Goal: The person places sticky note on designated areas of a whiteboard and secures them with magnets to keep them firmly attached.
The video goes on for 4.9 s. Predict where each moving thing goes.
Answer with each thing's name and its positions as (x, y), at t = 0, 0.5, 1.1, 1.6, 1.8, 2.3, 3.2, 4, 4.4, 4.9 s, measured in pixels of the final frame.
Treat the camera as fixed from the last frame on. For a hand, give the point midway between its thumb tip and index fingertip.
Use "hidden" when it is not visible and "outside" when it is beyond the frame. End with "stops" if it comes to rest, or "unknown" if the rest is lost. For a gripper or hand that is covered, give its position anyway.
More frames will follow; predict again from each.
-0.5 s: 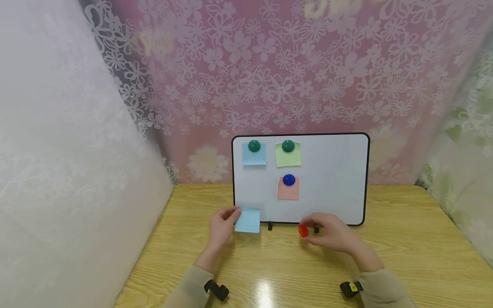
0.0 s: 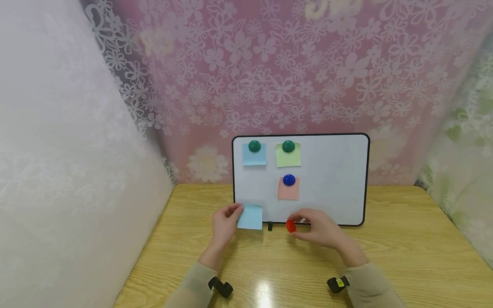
light blue sticky note: (250, 216) (252, 212) (255, 207) (257, 201) (257, 200) (256, 199) stops
red round magnet: (290, 226) (277, 223) (269, 214) (264, 205) (263, 203) (261, 198) (258, 193) stops
left hand: (248, 205) (251, 201) (252, 196) (254, 192) (254, 191) (254, 188) (253, 185) stops
right hand: (295, 228) (282, 225) (273, 216) (268, 206) (267, 205) (266, 199) (263, 193) stops

